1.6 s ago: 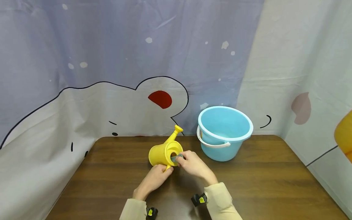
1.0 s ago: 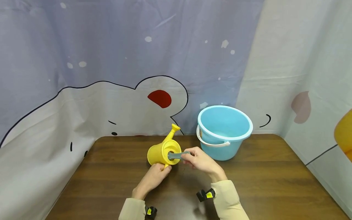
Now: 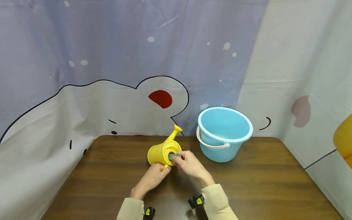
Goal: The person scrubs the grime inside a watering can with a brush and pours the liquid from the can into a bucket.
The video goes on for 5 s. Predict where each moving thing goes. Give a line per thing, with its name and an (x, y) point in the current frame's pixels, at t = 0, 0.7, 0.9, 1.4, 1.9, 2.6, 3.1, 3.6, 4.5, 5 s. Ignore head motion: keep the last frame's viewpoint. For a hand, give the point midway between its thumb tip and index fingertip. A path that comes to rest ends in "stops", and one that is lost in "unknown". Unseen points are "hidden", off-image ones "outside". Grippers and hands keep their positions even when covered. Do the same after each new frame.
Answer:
right hand: (174, 160) (181, 158) (179, 159) (174, 158) (178, 159) (176, 159) (175, 158) (182, 158) (177, 160) (181, 159)

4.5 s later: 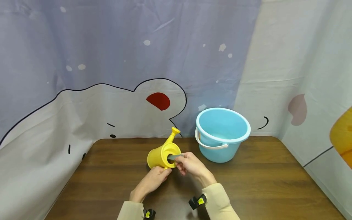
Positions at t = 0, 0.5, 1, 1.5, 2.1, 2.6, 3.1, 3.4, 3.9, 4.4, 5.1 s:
right hand: (176, 161) (180, 160) (178, 151) (171, 157) (173, 157) (173, 158) (173, 160) (175, 161) stops

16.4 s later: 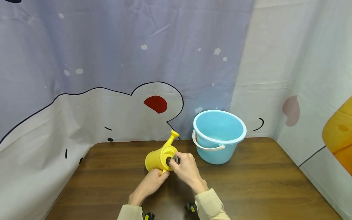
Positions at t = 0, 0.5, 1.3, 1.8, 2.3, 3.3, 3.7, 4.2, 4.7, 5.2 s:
right hand: (175, 161) (174, 163) (177, 160) (175, 161) (179, 159) (173, 156) (168, 163) (169, 159) (172, 158) (169, 160)

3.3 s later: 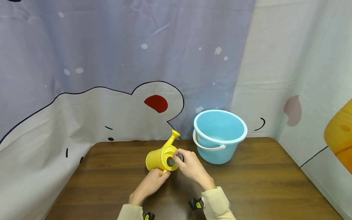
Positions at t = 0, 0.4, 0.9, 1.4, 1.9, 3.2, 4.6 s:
right hand: (173, 156) (168, 163) (170, 159) (172, 158) (169, 159) (173, 158) (170, 159)

